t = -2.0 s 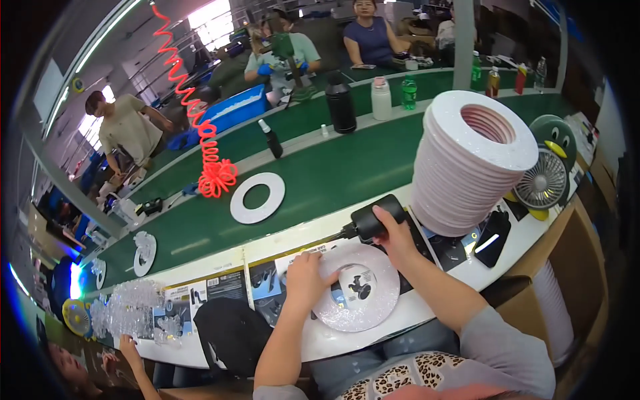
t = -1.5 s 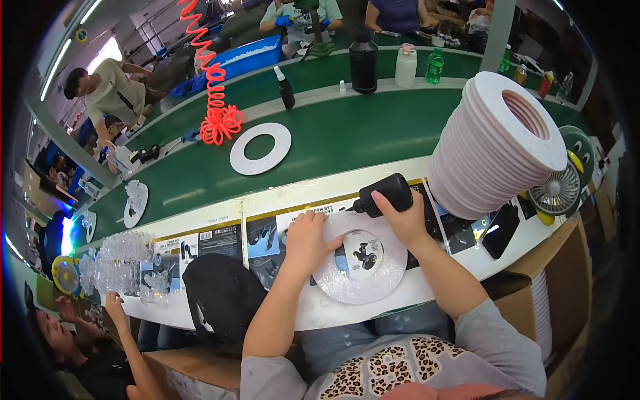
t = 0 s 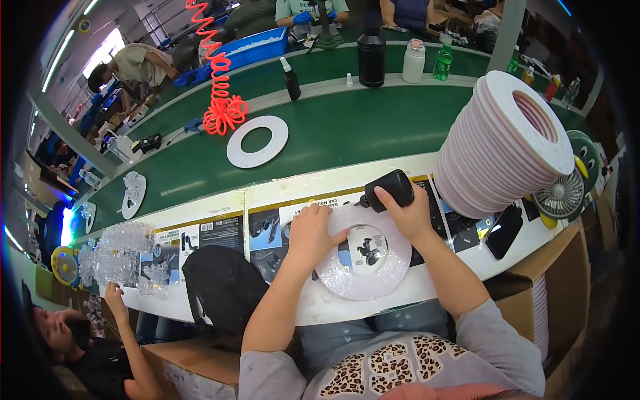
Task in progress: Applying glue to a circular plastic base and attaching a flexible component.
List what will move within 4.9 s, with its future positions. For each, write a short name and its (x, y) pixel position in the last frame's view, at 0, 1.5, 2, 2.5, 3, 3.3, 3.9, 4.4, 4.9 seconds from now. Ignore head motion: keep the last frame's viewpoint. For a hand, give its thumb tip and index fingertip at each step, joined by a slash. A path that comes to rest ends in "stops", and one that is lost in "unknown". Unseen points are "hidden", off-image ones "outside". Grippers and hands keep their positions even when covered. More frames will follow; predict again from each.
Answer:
black glue bottle: (387, 191) (370, 211) (371, 210) (375, 206) (366, 217) (365, 219) (367, 215) (359, 217) (353, 219)
left hand: (343, 232)/(329, 213) (311, 198)/(306, 201) stops
right hand: (377, 191)/(382, 189) (360, 214)/(363, 211) (360, 214)/(364, 210) (365, 208)/(367, 205) (356, 222)/(359, 219) (355, 223)/(357, 219) (357, 219)/(360, 217) (351, 222)/(351, 216) (344, 227)/(346, 218)

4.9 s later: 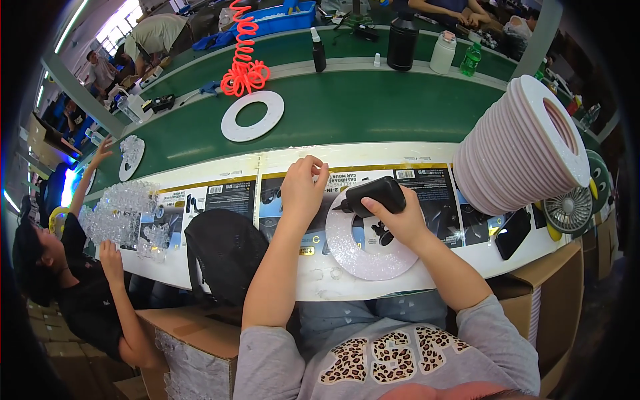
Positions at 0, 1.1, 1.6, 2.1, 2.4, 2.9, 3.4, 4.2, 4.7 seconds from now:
black glue bottle: (374, 197) (380, 190) (380, 190) (381, 190) (392, 185) (387, 206) (384, 208) (386, 200) (395, 177)
right hand: (364, 203)/(366, 195) (371, 194)/(373, 188) (370, 194)/(371, 188) (371, 192)/(372, 187) (382, 187)/(382, 185) (377, 208)/(378, 205) (374, 211)/(375, 209) (379, 199)/(381, 198) (399, 166)/(394, 167)

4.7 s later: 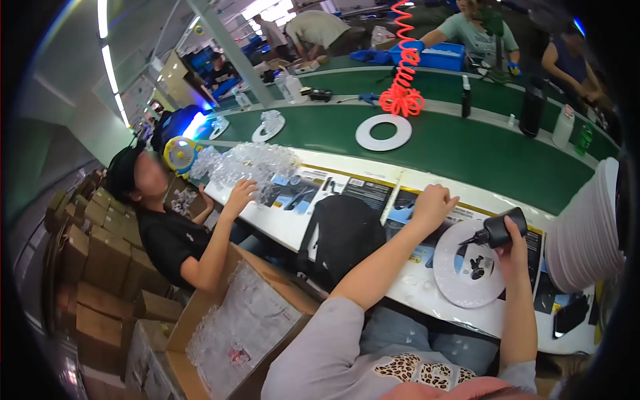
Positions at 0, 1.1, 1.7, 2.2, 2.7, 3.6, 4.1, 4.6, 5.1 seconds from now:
black glue bottle: (502, 228) (515, 231) (480, 259) (475, 264) (473, 263) (482, 260) (476, 264) stops
left hand: (456, 201)/(446, 205) (452, 199)/(452, 186) stops
right hand: (508, 219)/(504, 220) (523, 225)/(511, 226) (473, 260)/(477, 247) (461, 269)/(468, 252) (463, 266)/(466, 252) (474, 262)/(476, 250) (461, 267)/(467, 261) (461, 267)/(466, 261) (463, 259)/(466, 258)

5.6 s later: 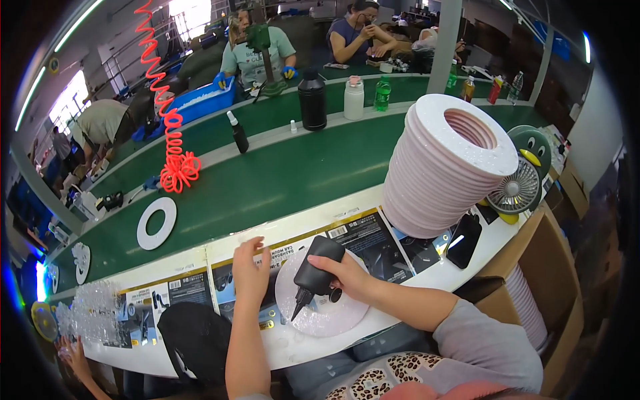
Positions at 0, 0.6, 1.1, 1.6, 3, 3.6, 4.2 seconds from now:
black glue bottle: (318, 268) (323, 257) (325, 253) (324, 253) (324, 283) stops
white plastic ring base: (322, 291) (322, 291) (311, 283) (311, 284) (312, 283) (313, 282) hidden
left hand: (265, 253)/(259, 239) (301, 279)/(293, 250) (290, 268)/(279, 242) (290, 270)/(279, 246) (298, 265)/(284, 242) (299, 264)/(284, 242) unknown
right hand: (311, 258)/(311, 261) (322, 237)/(324, 254) (324, 234)/(323, 247) (323, 237)/(323, 248) (313, 292)/(311, 280) stops

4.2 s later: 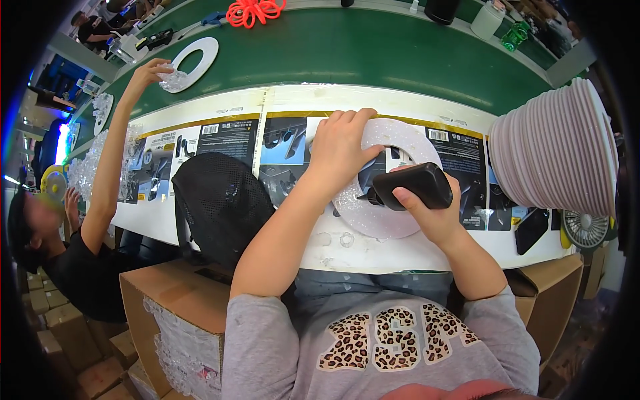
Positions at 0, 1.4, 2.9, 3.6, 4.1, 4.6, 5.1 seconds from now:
black glue bottle: (411, 187) (450, 116) (460, 125) (455, 126) (457, 121) (445, 118) (443, 114)
white plastic ring base: hidden (415, 188) (379, 46) stops
white plastic ring base: hidden hidden (392, 197) (387, 193) (390, 186) (342, 187) (109, 324)
right hand: (390, 194)/(395, 175) (468, 109)/(456, 123) (478, 115)/(464, 129) (475, 115)/(463, 132) (478, 111)/(464, 131) (462, 106)/(447, 121) (460, 104)/(444, 119)

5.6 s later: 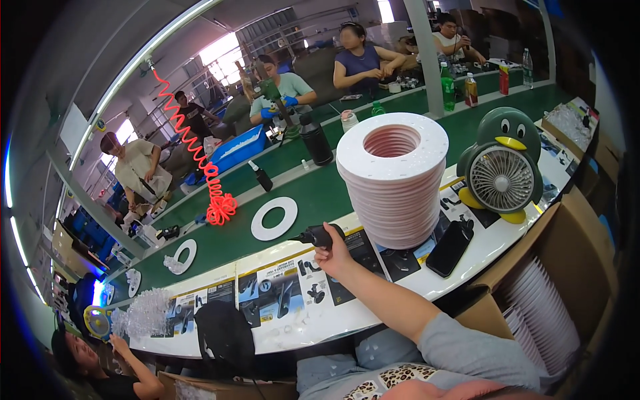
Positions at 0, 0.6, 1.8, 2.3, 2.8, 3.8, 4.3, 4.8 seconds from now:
black glue bottle: (321, 236) (319, 237) (320, 237) (320, 235) (326, 239) (341, 235) (344, 236) (347, 234)
white plastic ring base: hidden hidden (156, 355) (275, 280) (299, 280) stops
left hand: outside/(135, 388) outside (122, 354)/(124, 343) (236, 254)/(254, 261) (278, 260)/(279, 269) (305, 276)/(288, 264) stops
right hand: (326, 223)/(324, 238) (325, 223)/(324, 240) (325, 223)/(323, 237) (329, 221)/(326, 235) (334, 222)/(331, 236) (345, 221)/(343, 235) stops

